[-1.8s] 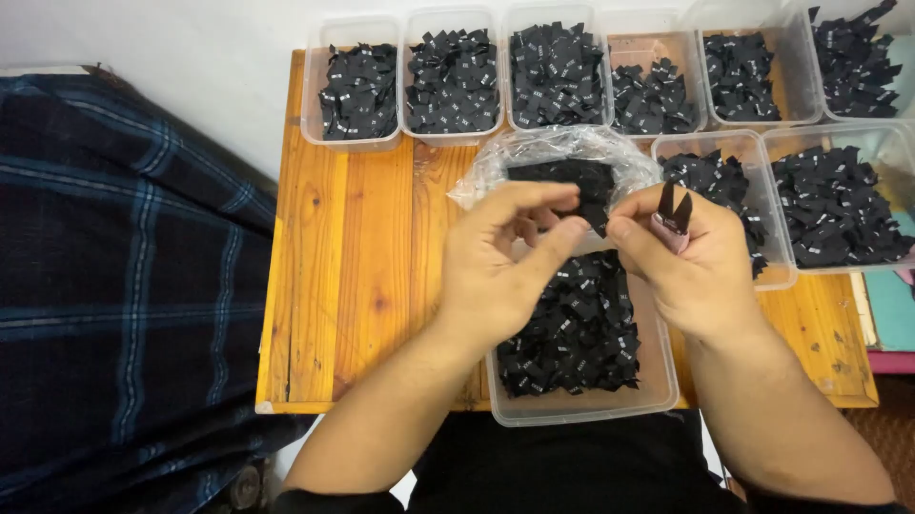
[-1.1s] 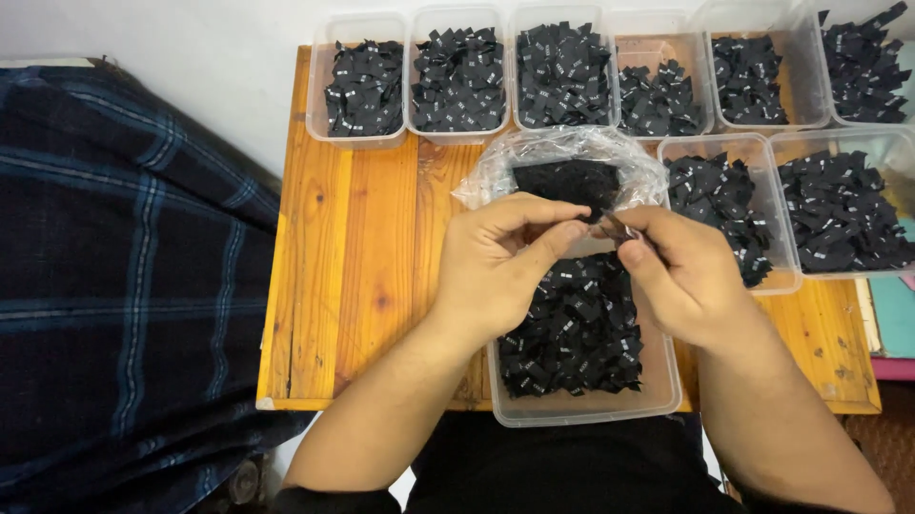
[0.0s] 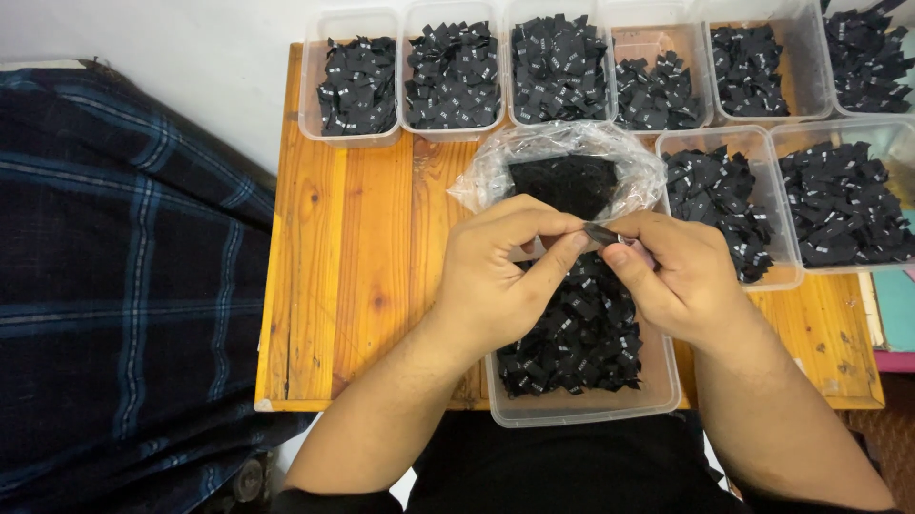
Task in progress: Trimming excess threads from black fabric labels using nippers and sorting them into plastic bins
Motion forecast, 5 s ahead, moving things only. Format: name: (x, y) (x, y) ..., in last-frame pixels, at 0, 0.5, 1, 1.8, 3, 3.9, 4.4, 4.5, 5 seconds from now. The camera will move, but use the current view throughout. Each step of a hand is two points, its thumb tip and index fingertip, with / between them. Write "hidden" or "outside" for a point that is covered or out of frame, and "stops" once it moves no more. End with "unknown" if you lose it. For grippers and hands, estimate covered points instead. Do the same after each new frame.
pink-handled thread nippers: (628, 243) (634, 229) (658, 203) (655, 220) (721, 207) (663, 234) (666, 238) (672, 235) (674, 240)
small black fabric label: (588, 228) (589, 222) (561, 199) (347, 116) hidden hidden hidden hidden hidden
small black fabric label: hidden hidden hidden hidden hidden (591, 225) (599, 225) (598, 227) (605, 244)
left hand: (582, 231)/(590, 234) (571, 223)/(579, 212) (557, 212)/(559, 195) (358, 109)/(349, 89) (534, 265)/(549, 262) (586, 229)/(585, 213) (592, 245)/(591, 233) (592, 247)/(595, 238) (596, 254)/(602, 229)
right hand: (609, 234)/(598, 241) (626, 221)/(618, 227) (656, 205)/(631, 204) (631, 212)/(638, 201) (712, 207)/(706, 146) (606, 244)/(621, 224) (628, 232)/(621, 225) (633, 235)/(623, 225) (615, 241)/(622, 239)

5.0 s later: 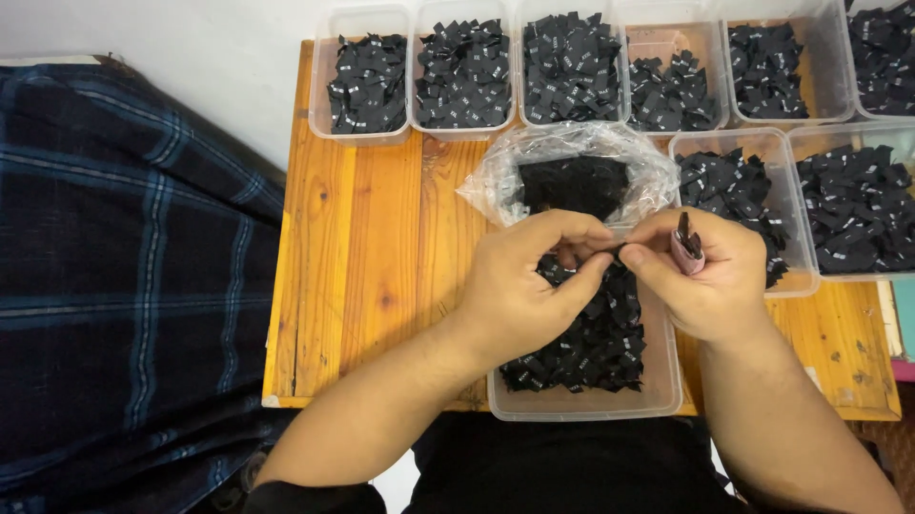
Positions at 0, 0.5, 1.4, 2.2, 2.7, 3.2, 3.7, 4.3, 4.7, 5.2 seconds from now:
pink-handled thread nippers: (688, 247) (694, 245) (638, 239) (635, 244) stops
small black fabric label: (616, 250) (616, 248) (592, 218) (594, 222) (590, 218) (592, 226) stops
left hand: (608, 260)/(614, 236) (609, 258)/(617, 235) (585, 229)/(585, 216) (589, 233)/(593, 224) (586, 229)/(585, 220) (588, 234)/(591, 224) stops
right hand: (627, 246)/(634, 244) (634, 240)/(638, 243) (636, 250)/(622, 235) (630, 250)/(617, 242) stops

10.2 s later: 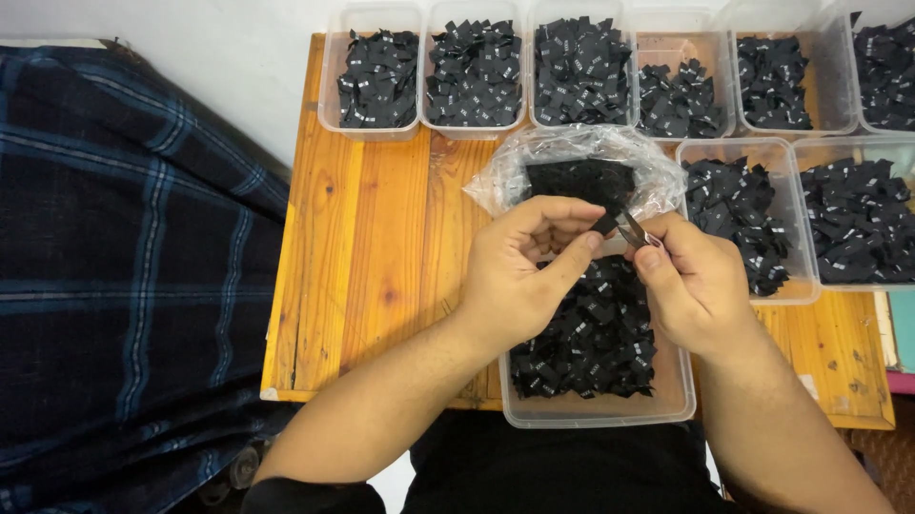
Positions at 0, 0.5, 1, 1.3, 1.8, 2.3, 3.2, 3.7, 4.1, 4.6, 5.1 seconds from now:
pink-handled thread nippers: (648, 241) (647, 241) (647, 243) (663, 256) (672, 261) (687, 252) (709, 241) (692, 247) stops
small black fabric label: (603, 226) (605, 227) (608, 234) (624, 260) (622, 261) (621, 249) (636, 240) (625, 243) (439, 116) hidden hidden
left hand: (600, 239)/(602, 214) (600, 241)/(603, 216) (602, 243)/(609, 230) (614, 266)/(621, 260) (618, 268)/(626, 256) (611, 257)/(621, 235) (592, 249)/(601, 246) (597, 235)/(598, 240) (464, 105)/(465, 106) (566, 277)/(575, 287) (545, 286)/(542, 304)
right hand: (646, 250)/(632, 254) (643, 250)/(622, 248) (638, 260)/(630, 247) (629, 262)/(646, 241) (633, 255)/(639, 256) (647, 255)/(639, 238) (656, 235)/(661, 241) (641, 244)/(641, 231) stops

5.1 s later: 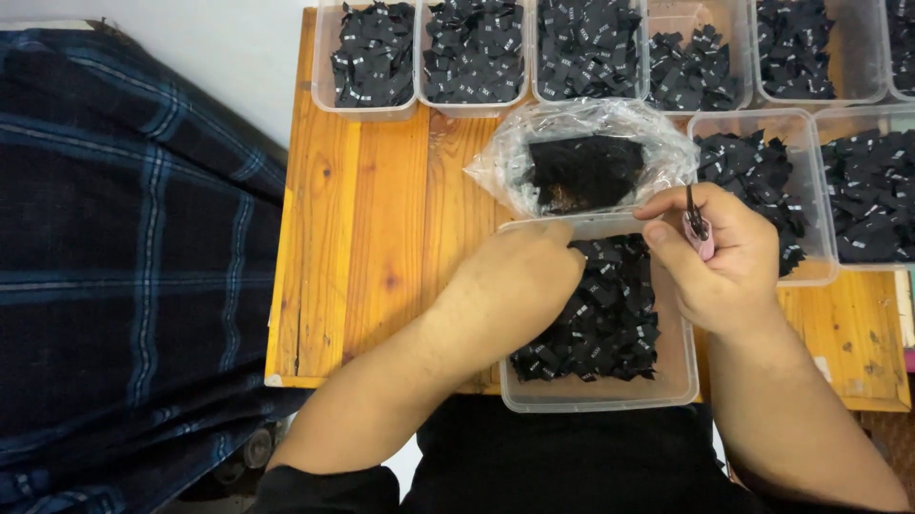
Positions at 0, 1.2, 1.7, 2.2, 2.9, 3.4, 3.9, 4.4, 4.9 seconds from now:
pink-handled thread nippers: (696, 228) (687, 242) (685, 241) (693, 238) (693, 241) (666, 232) (658, 241) stops
small black fabric label: hidden (621, 240) (625, 237) (627, 240) (627, 240) (608, 214) stops
left hand: (547, 269)/(543, 287) (608, 247)/(602, 240) (620, 242)/(623, 230) (621, 246)/(622, 241) (618, 244)/(620, 242) (604, 225)/(612, 218) (606, 226)/(611, 215) (608, 227)/(611, 217) (602, 222)/(608, 219)
right hand: (650, 223)/(647, 216) (638, 241)/(646, 251) (636, 241)/(641, 242) (638, 238)/(644, 236) (641, 237)/(644, 233) (652, 250)/(641, 222) (646, 253)/(630, 235) (648, 250)/(630, 233) (653, 248)/(634, 246)

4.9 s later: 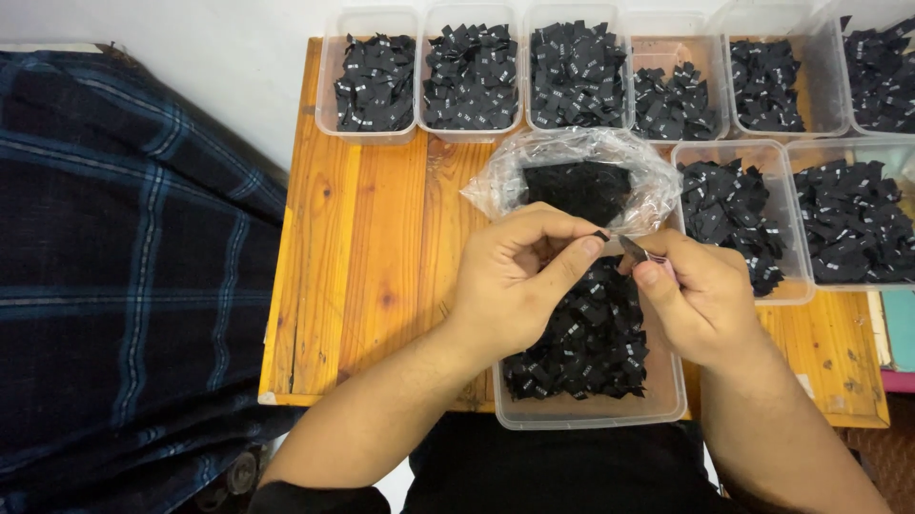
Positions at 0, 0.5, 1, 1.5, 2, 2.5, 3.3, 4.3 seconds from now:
pink-handled thread nippers: (650, 260) (646, 265) (647, 266) (646, 268) (678, 267) (672, 270) (684, 268) (684, 260)
small black fabric label: (600, 236) (609, 253) (607, 254) (608, 254) (620, 266) (615, 260) (617, 277) (619, 258)
left hand: (596, 243)/(601, 240) (601, 254)/(608, 255) (601, 256)/(607, 251) (601, 257)/(607, 254) (617, 284)/(629, 237) (607, 269)/(614, 225) (625, 289)/(634, 240) (607, 257)/(611, 251)
right hand: (643, 268)/(625, 266) (636, 274)/(620, 265) (636, 274)/(622, 268) (637, 274)/(623, 272) (639, 271)/(636, 250) (623, 273)/(629, 275) (630, 273)/(634, 268) (635, 260)/(636, 251)

